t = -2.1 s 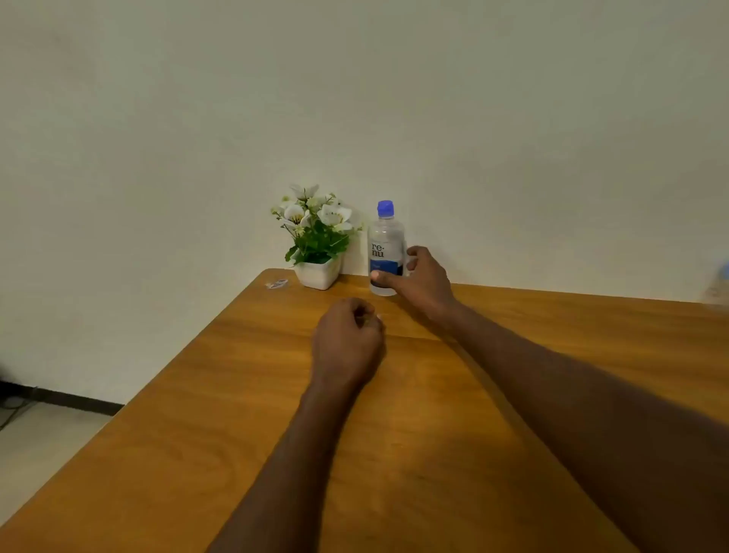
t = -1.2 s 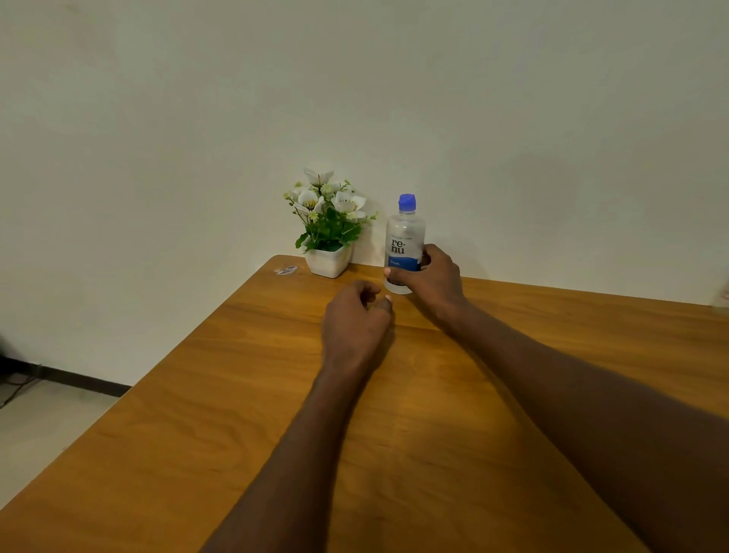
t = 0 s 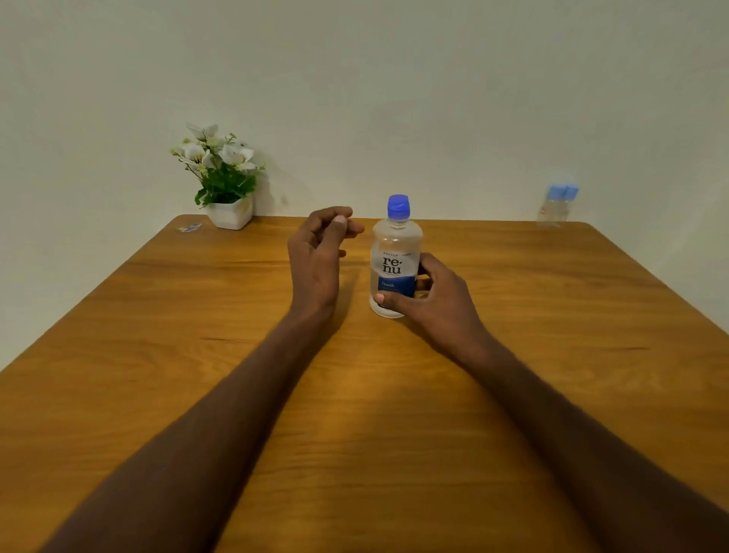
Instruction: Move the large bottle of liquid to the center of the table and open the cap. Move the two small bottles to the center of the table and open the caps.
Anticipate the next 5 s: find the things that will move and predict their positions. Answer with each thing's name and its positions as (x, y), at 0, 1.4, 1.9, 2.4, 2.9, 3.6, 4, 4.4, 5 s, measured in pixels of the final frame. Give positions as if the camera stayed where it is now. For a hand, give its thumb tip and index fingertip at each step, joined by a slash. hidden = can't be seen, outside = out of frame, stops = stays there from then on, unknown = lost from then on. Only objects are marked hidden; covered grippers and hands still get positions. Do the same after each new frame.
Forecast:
large clear Renu bottle with blue label: (395, 267) (392, 264) (376, 264) stops
dark blue bottle cap: (399, 206) (339, 295) stops
small clear bottle: (563, 212) (563, 212) (563, 212) (563, 212) (563, 212) (563, 212) (565, 212) (578, 220) (491, 267)
small light blue cap: (569, 193) (569, 193) (569, 193) (569, 193) (569, 193) (569, 193) (573, 192) (594, 199) (500, 244)
left hand: (340, 221)/(349, 214) (356, 301)/(344, 289) (344, 278)/(327, 256) (508, 264)/(517, 250) (507, 261)/(505, 244) (515, 256)/(501, 231) (515, 257)/(502, 233) (511, 253)/(499, 230) (474, 274)/(452, 246)
right hand: (378, 293)/(400, 252) (374, 299)/(399, 255) (393, 313)/(413, 244) (557, 245)/(543, 242) (546, 251)/(547, 245) (561, 222)/(573, 210) (561, 218)/(567, 211) (565, 222)/(576, 217) (480, 273)/(488, 262)

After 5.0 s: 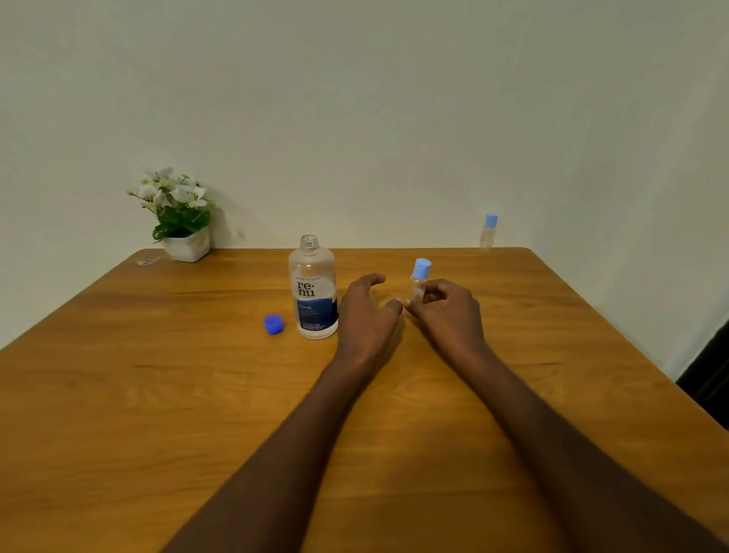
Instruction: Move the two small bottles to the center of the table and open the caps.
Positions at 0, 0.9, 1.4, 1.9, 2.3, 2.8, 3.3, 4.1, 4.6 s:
small clear bottle: (417, 291) (404, 292) (413, 291) (410, 291) (408, 290) (409, 292) (412, 295) (416, 286) (441, 297)
small light blue cap: (421, 269) (392, 270) (387, 272) (385, 277) (383, 274) (381, 277) (386, 277) (383, 277) (387, 297)
left hand: (398, 297)/(380, 272) (387, 275)/(390, 260) (388, 280)/(385, 267) (387, 281)/(383, 272) (385, 278)/(382, 271) (384, 279)/(382, 272) (389, 282)/(383, 273) (378, 270)/(382, 270) (395, 298)/(389, 284)
right hand: (406, 297)/(416, 287) (406, 302)/(401, 295) (419, 277)/(408, 299) (416, 281)/(410, 286) (414, 282)/(413, 285) (417, 278)/(406, 289) (406, 303)/(407, 283) (412, 288)/(416, 266) (429, 300)/(439, 282)

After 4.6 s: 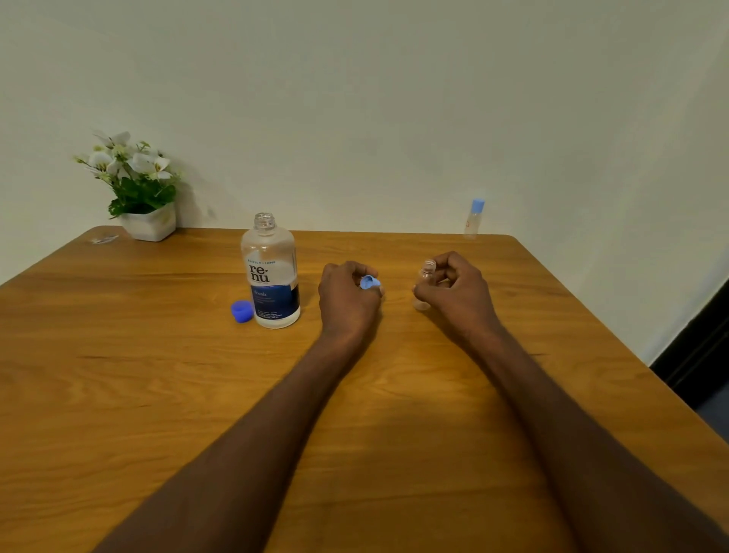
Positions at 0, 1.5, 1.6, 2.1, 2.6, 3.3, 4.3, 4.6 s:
small clear bottle: (426, 284) (363, 296) stops
small light blue cap: (369, 283) (248, 340) stops
small clear bottle: (473, 225) (473, 225) (473, 225) (473, 225) (473, 225) (473, 225) (473, 274) (464, 293)
small light blue cap: (477, 206) (477, 206) (477, 206) (477, 206) (477, 206) (477, 206) (466, 243) (452, 264)
left hand: (377, 285)/(372, 270) (260, 343)/(247, 333) (261, 345)/(240, 333) (302, 329)/(277, 318) (453, 265)/(458, 252) (445, 266)/(442, 247) (449, 248)/(452, 251) (444, 265)/(453, 264)
right hand: (413, 287)/(424, 269) (357, 313)/(363, 285) (359, 312)/(361, 286) (385, 282)/(404, 253) (492, 256)/(488, 253) (474, 230)/(496, 227) (483, 267)/(461, 271) (475, 281)/(451, 296)

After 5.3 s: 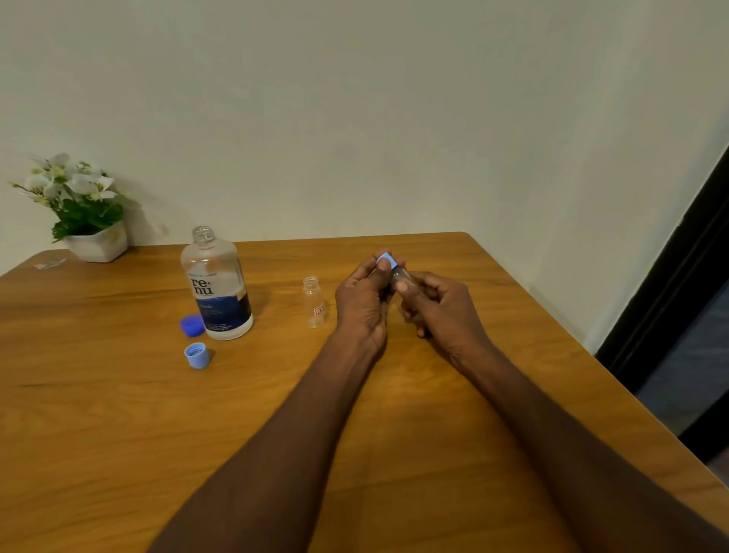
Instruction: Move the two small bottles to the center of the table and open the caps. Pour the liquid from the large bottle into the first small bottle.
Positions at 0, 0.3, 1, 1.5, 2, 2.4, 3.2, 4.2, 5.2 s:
small clear bottle: (404, 283) (405, 283) (407, 284) (408, 283) (406, 282) (413, 285) (383, 289) (343, 298) (341, 297)
small light blue cap: (387, 261) (385, 259) (384, 259) (385, 261) (387, 260) (386, 259) (252, 350) (179, 374) (180, 376)
left hand: (390, 267)/(389, 256) (386, 265)/(385, 255) (390, 262)/(385, 258) (391, 265)/(384, 256) (391, 266)/(387, 257) (391, 263)/(390, 256) (262, 352)/(256, 319) (196, 370)/(146, 347) (162, 298)/(171, 292)
right hand: (403, 280)/(398, 274) (414, 275)/(404, 284) (420, 270)/(404, 281) (407, 281)/(409, 275) (408, 282)/(409, 274) (406, 286)/(404, 276) (382, 289)/(384, 266) (337, 305)/(338, 294) (199, 288)/(249, 233)

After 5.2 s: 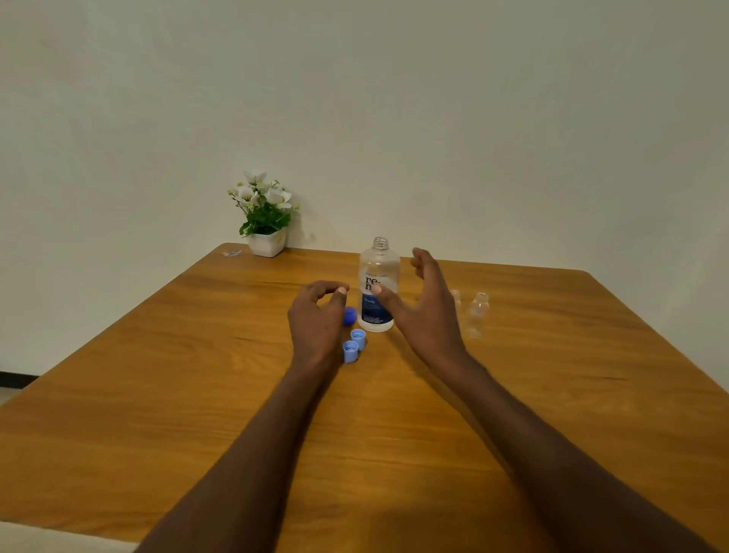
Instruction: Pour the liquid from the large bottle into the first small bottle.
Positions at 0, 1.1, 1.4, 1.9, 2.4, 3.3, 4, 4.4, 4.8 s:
large clear Renu bottle with blue label: (378, 287) (543, 313) (558, 336) (560, 333) (543, 328) (549, 334) stops
small clear bottle: (456, 303) (456, 303) (456, 303) (469, 340) stops
left hand: (338, 289)/(343, 286) (455, 317)/(430, 279) (473, 317)/(436, 278) (485, 342)/(476, 321) (492, 346)/(486, 326) (490, 351)/(481, 317) (482, 351)/(477, 317) (486, 354)/(481, 322) (485, 353)/(482, 323)
right hand: (378, 284)/(416, 246) (520, 300)/(546, 284) (536, 321)/(568, 305) (533, 323)/(581, 292) (512, 343)/(556, 297) (523, 359)/(540, 303) (525, 362)/(536, 304) (528, 364)/(535, 305) (533, 364)/(536, 304)

